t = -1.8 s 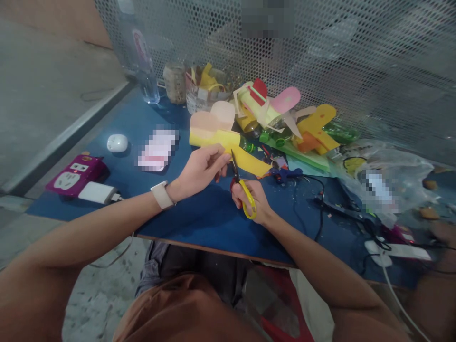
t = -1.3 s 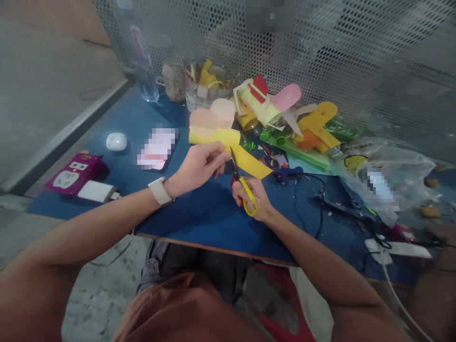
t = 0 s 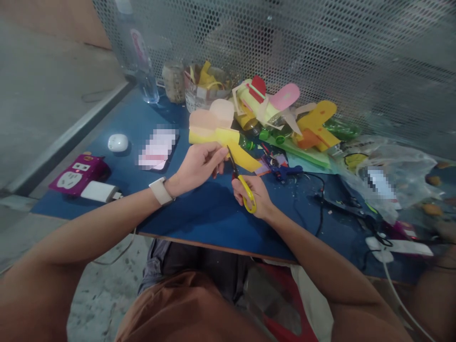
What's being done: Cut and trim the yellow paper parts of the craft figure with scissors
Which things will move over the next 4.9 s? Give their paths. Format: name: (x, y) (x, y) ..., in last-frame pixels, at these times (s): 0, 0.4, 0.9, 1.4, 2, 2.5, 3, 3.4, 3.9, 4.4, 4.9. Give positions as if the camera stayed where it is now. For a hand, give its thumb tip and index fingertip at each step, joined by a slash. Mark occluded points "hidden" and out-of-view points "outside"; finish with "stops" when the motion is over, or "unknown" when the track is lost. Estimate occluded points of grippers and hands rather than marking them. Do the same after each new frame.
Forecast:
yellow paper strip: (242, 158) (236, 149) (238, 151) (246, 140) (237, 140) (240, 134) (228, 136) (226, 134) (221, 135) (227, 135) (237, 137)
left hand: (234, 146)/(218, 168) (233, 151)/(220, 169) (231, 149)/(223, 164) (232, 146)/(221, 147) (236, 146)/(222, 158) (235, 147)/(223, 160) (237, 151)/(220, 166) (239, 152)/(222, 167) (240, 154)/(225, 167) (237, 148)/(221, 165) (233, 143)/(219, 159)

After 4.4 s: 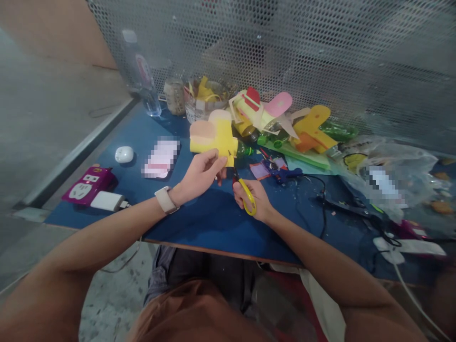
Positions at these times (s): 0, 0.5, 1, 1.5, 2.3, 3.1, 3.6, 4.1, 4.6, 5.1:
yellow paper strip: (225, 143) (234, 144) (236, 145) (238, 148) (224, 146) (220, 150) stops

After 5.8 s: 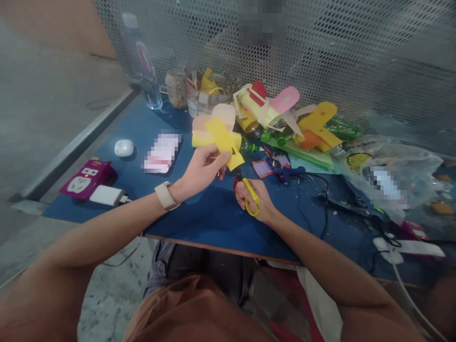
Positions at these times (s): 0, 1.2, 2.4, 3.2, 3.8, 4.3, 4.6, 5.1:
yellow paper strip: (224, 143) (226, 144) (225, 152) (229, 152) (233, 160) stops
left hand: (237, 151)/(223, 165) (239, 150)/(224, 165) (239, 150)/(223, 165) (230, 142)/(226, 148) (233, 156)/(228, 157) (237, 154)/(230, 160) stops

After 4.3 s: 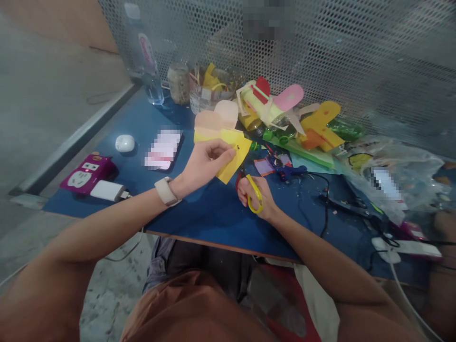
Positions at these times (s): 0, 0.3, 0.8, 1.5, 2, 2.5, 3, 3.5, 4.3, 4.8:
left hand: (240, 152)/(232, 157) (240, 152)/(232, 158) (241, 151)/(231, 158) (238, 152)/(231, 159) (235, 148)/(227, 156) (236, 151)/(227, 156) (238, 153)/(227, 159) (237, 150)/(228, 157) (232, 152)/(225, 157) (229, 151)/(222, 157)

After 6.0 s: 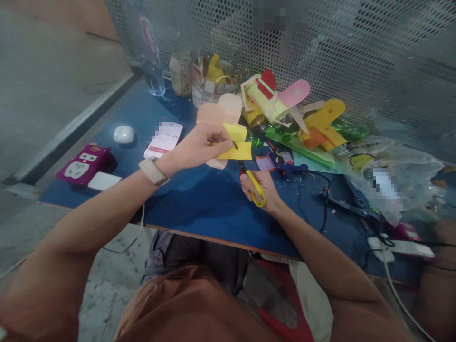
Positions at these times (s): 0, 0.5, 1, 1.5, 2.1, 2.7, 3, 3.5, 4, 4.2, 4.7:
yellow-handled scissors: (249, 176) (248, 177) (248, 177) (252, 175) (272, 172) (275, 165) (281, 164) (282, 160) (284, 159) (282, 160) (288, 159)
yellow paper strip: (236, 151) (235, 153) (235, 156) (237, 156) (247, 167) (241, 157) (238, 155) (240, 160) (241, 162) (240, 156) (245, 154)
left hand: (234, 146)/(224, 151) (233, 147)/(225, 152) (233, 149)/(227, 155) (235, 150)/(225, 156) (242, 160)/(235, 165) (241, 164)/(230, 171) (238, 156)/(233, 160) (237, 157)/(231, 166) (237, 156)/(228, 166) (234, 152)/(231, 157) (235, 154)/(234, 158)
right hand: (234, 176)/(249, 191) (235, 176)/(250, 193) (234, 177)/(247, 192) (240, 170)/(250, 188) (243, 166)/(254, 177) (242, 165)/(259, 174) (251, 159)/(264, 170) (256, 156)/(267, 166) (258, 155)/(267, 163) (254, 157)/(267, 163) (260, 154)/(272, 161)

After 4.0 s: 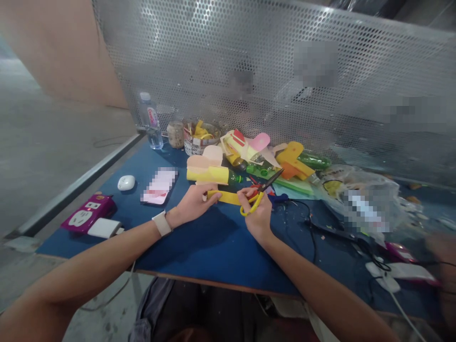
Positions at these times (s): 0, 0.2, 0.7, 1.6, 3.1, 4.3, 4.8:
yellow-handled scissors: (259, 193) (257, 194) (262, 193) (235, 203) (233, 208) (230, 210) (228, 212)
yellow paper strip: (225, 198) (224, 193) (228, 191) (218, 173) (222, 181) stops
left hand: (221, 193)/(215, 202) (218, 190)/(217, 194) (219, 191)/(220, 194) (212, 176)/(210, 187) (220, 187)/(213, 199) stops
right hand: (237, 191)/(247, 197) (234, 193)/(247, 197) (238, 190)/(251, 195) (226, 202)/(234, 213) (224, 208)/(229, 217) (221, 212)/(225, 221) (217, 214)/(225, 222)

